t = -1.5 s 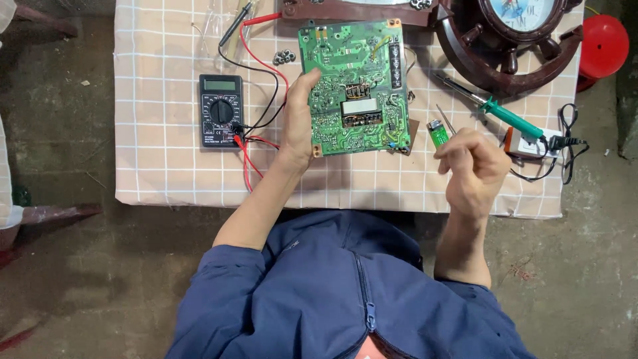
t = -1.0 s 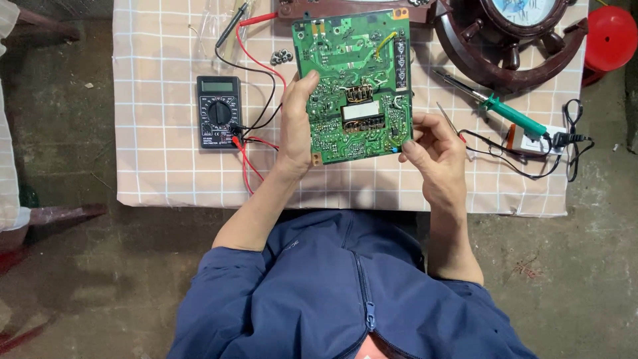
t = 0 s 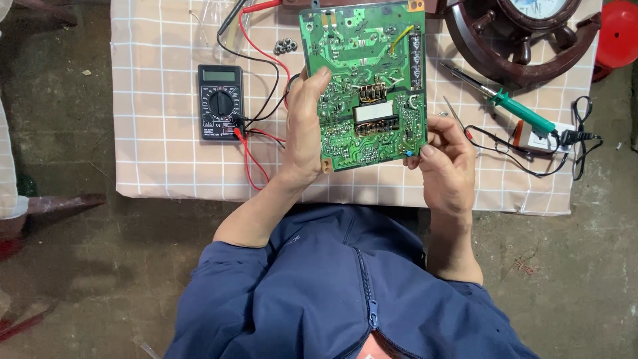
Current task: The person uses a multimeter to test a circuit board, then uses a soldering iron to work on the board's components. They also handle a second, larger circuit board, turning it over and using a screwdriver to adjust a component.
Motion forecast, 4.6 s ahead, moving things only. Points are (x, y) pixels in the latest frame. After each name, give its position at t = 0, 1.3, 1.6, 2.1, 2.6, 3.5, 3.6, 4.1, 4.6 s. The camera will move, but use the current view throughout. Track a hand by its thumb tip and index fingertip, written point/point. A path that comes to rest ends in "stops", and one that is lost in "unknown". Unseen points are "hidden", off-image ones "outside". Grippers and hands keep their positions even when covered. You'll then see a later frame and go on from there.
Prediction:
large green and yellow circuit board: (366, 87) (378, 91) (327, 69) (290, 76) (340, 87) (359, 106) (358, 106) (370, 112) (372, 114)
screwdriver with red and clear handle: (467, 132) (467, 132) (467, 132) (467, 132) (468, 130) (452, 198) (440, 194) (406, 183) (409, 176)
left hand: (323, 77)/(329, 70) (327, 80)/(336, 71) (297, 69)/(301, 54) (253, 72)/(258, 70) (296, 94)/(304, 79) (318, 103)/(320, 85) (319, 100)/(323, 80) (321, 107)/(328, 93) (323, 108)/(330, 93)
right hand: (424, 146)/(420, 122) (436, 163)/(439, 134) (400, 148)/(395, 156) (454, 143)/(453, 146) (479, 145)/(487, 147) (514, 246)/(511, 213) (502, 226)/(519, 208) (485, 215)/(503, 202) (490, 209)/(502, 194)

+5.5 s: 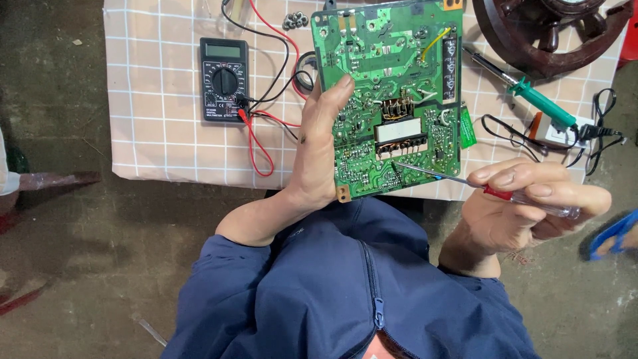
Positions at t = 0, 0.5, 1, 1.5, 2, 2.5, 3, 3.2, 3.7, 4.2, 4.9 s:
large green and yellow circuit board: (391, 101) (389, 100) (392, 101) (396, 105) (395, 114) (399, 118) (398, 123) (397, 122) (396, 121) (391, 115) (429, 114)
screwdriver with red and clear handle: (491, 190) (490, 187) (476, 191) (534, 198) (464, 117) hidden hidden hidden hidden (458, 138) (491, 121)
left hand: (343, 92)/(348, 74) (343, 88)/(346, 68) (339, 105)/(340, 73) (328, 94)/(334, 71) (336, 114)/(342, 85) (338, 116)/(344, 91) (362, 98)/(350, 73) (379, 97)/(371, 70) (376, 96)/(373, 85) (365, 97)/(361, 81) (391, 126)/(378, 105)
right hand: (531, 210)/(539, 193) (529, 200)/(537, 190) (504, 204)/(515, 196) (620, 206)/(566, 194) (432, 131)/(431, 106) (435, 118)/(429, 115) (436, 121)/(430, 118) (437, 121)/(432, 116) (436, 119)/(432, 116) (466, 113)/(446, 100) (469, 116)/(465, 108)

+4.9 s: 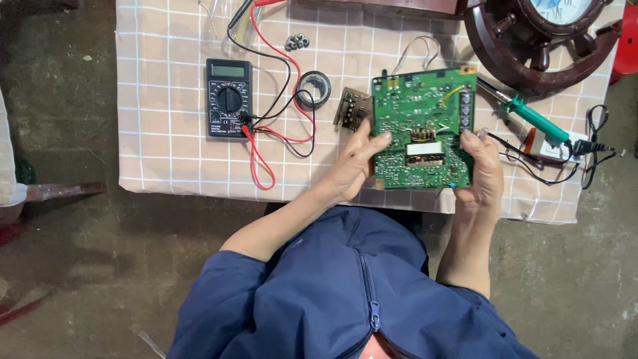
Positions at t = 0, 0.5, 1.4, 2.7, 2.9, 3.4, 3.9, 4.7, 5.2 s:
large green and yellow circuit board: (424, 129) (377, 133) (309, 111) outside outside outside outside (328, 33) (399, 118)
screwdriver with red and clear handle: (482, 137) (483, 144) (484, 156) hidden hidden hidden hidden hidden (446, 171)
left hand: (386, 141)/(375, 120) (348, 132)/(349, 116) (275, 120)/(269, 100) outside outside outside outside (304, 80)/(298, 47) (399, 146)/(431, 155)
right hand: (462, 130)/(458, 123) (423, 148)/(417, 146) (460, 145)/(463, 137) (408, 151)/(423, 117) (405, 152)/(423, 118) (405, 153)/(423, 118) (404, 154)/(421, 120) (410, 150)/(425, 119) (443, 134)/(436, 130)

